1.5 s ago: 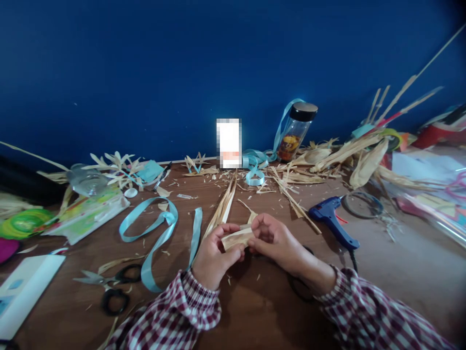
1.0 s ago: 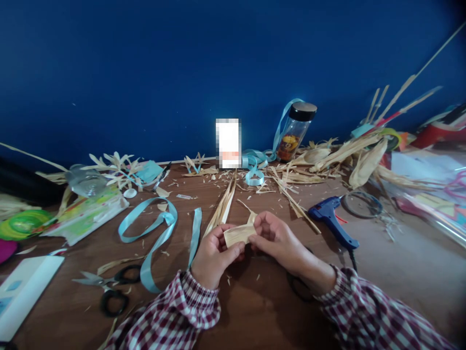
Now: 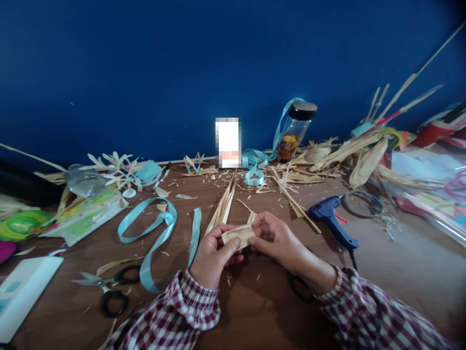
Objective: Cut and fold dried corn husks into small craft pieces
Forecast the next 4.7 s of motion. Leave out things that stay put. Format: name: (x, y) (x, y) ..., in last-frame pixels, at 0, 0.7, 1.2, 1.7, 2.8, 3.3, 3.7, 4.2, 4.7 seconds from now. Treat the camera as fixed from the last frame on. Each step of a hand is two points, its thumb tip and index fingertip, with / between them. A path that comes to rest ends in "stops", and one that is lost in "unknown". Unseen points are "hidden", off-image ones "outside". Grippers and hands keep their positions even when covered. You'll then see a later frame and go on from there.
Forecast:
left hand: (244, 237)/(236, 230) (247, 241)/(239, 232) (245, 242)/(237, 231) (244, 242)/(237, 231) (252, 244)/(248, 234) (245, 239)/(245, 243) (241, 234)/(245, 240) (244, 236)/(242, 242) (241, 236)/(239, 244)

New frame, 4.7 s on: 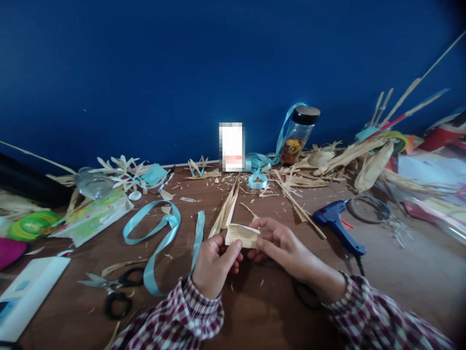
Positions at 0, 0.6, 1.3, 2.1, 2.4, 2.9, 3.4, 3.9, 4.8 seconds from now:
small folded corn husk piece: (242, 235) (255, 234) (254, 236) (251, 238) (250, 237) (252, 237) (252, 241) (252, 239) (251, 236)
left hand: (245, 240)/(242, 248) (245, 239)/(245, 242) (241, 234)/(242, 246) (239, 237)/(236, 247) (239, 236)/(236, 247) (249, 244)/(246, 246) (248, 243)/(242, 246) (241, 237)/(237, 244) (248, 251)/(247, 234)
right hand: (253, 242)/(252, 230) (255, 240)/(259, 228) (252, 247)/(257, 232) (250, 254)/(255, 236) (251, 254)/(255, 237) (251, 251)/(256, 237) (250, 255)/(256, 240) (249, 255)/(255, 240) (251, 259)/(258, 238)

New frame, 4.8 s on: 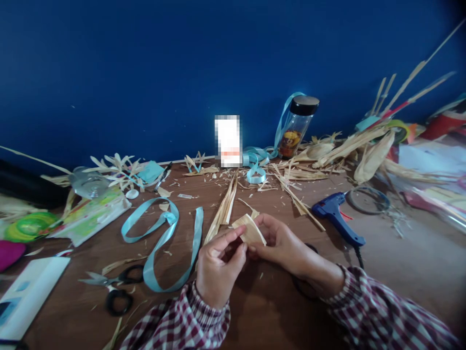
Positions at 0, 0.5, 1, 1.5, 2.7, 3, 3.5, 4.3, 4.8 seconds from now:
small folded corn husk piece: (249, 230) (246, 231) (235, 224) (240, 228) (238, 241) (241, 237) (239, 235) (236, 234) (232, 232)
large black-handled scissors: (301, 283) (301, 283) (301, 283) (301, 283) (301, 283) (301, 283) (301, 283) (293, 260) (303, 277)
left hand: (246, 246)/(245, 229) (245, 241)/(241, 227) (234, 230)/(229, 217) (239, 237)/(239, 223) (237, 230)/(236, 232) (235, 229)/(234, 232) (233, 228)/(231, 230) (231, 228)/(227, 227) (229, 225)/(225, 225)
right hand: (249, 253)/(256, 233) (247, 251)/(252, 236) (246, 250)/(250, 229) (251, 244)/(246, 246) (252, 232)/(258, 241) (255, 235)/(256, 240) (269, 221)/(270, 221) (316, 268)/(302, 272) (301, 293)/(293, 270)

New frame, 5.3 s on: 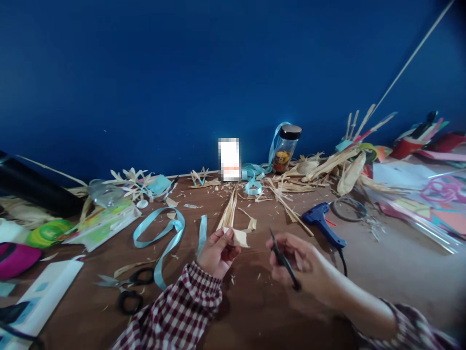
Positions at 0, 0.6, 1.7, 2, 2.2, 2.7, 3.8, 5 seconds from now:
small folded corn husk piece: (237, 237) (240, 238) (236, 241) (237, 241) (236, 240) (221, 230) (217, 227) (217, 228)
large black-handled scissors: (282, 259) (259, 229) (259, 230) (259, 229) (259, 228) (256, 238) (255, 245) (255, 245)
left hand: (233, 231)/(230, 232) (238, 233)/(235, 234) (240, 238)/(233, 234) (241, 239)/(233, 233) (241, 239)/(234, 234) (227, 226)/(218, 225) (223, 226)/(214, 222) (222, 225)/(213, 222)
right hand: (270, 273)/(267, 248) (250, 241)/(253, 223) (248, 243)/(251, 224) (249, 241)/(252, 223) (249, 240)/(253, 223) (259, 251)/(249, 242) (265, 251)/(253, 257) (265, 251)/(254, 258)

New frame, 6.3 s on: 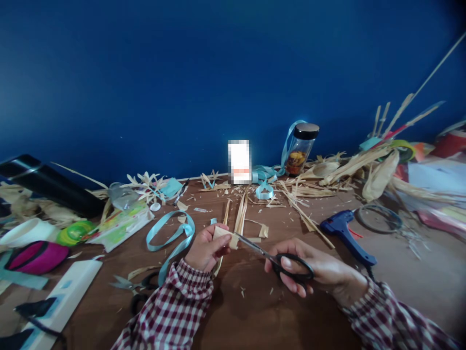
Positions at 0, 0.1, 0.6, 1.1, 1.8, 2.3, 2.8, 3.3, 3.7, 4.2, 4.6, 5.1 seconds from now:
small folded corn husk piece: (226, 236) (227, 236) (227, 237) (222, 232) (246, 251) (247, 253) (246, 253) (227, 238) (217, 231) (222, 235) stops
large black-handled scissors: (271, 258) (271, 257) (270, 259) (275, 255) (271, 244) (273, 240) (273, 240) (263, 250) (259, 265) stops
left hand: (232, 235)/(226, 230) (232, 235)/(226, 229) (233, 235)/(227, 229) (230, 231)/(221, 226) (255, 251)/(247, 244) (258, 258)/(251, 244) (256, 255)/(251, 237) (236, 235)/(230, 224) (223, 227)/(219, 217) (231, 233)/(226, 222) stops
right hand: (281, 260)/(269, 272) (281, 260)/(269, 271) (279, 263)/(267, 273) (277, 267)/(267, 259) (259, 258)/(262, 237) (262, 255)/(266, 240) (260, 256)/(266, 240) (266, 264)/(258, 255) (270, 276)/(256, 278) (272, 275)/(259, 277) stops

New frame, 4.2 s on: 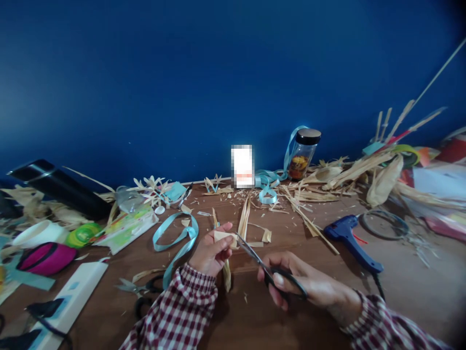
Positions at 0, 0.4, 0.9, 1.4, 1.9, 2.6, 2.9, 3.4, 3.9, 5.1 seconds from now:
large black-handled scissors: (266, 268) (265, 269) (264, 267) (265, 266) (265, 264) (268, 266) (270, 265) (270, 268) (268, 266) (276, 242)
right hand: (275, 279)/(262, 281) (275, 280)/(263, 283) (275, 278)/(264, 281) (273, 275)/(264, 279) (272, 275)/(265, 279) (277, 273)/(266, 280) (283, 266)/(267, 282) (277, 272)/(267, 284) (275, 269)/(267, 283) (289, 255)/(279, 241)

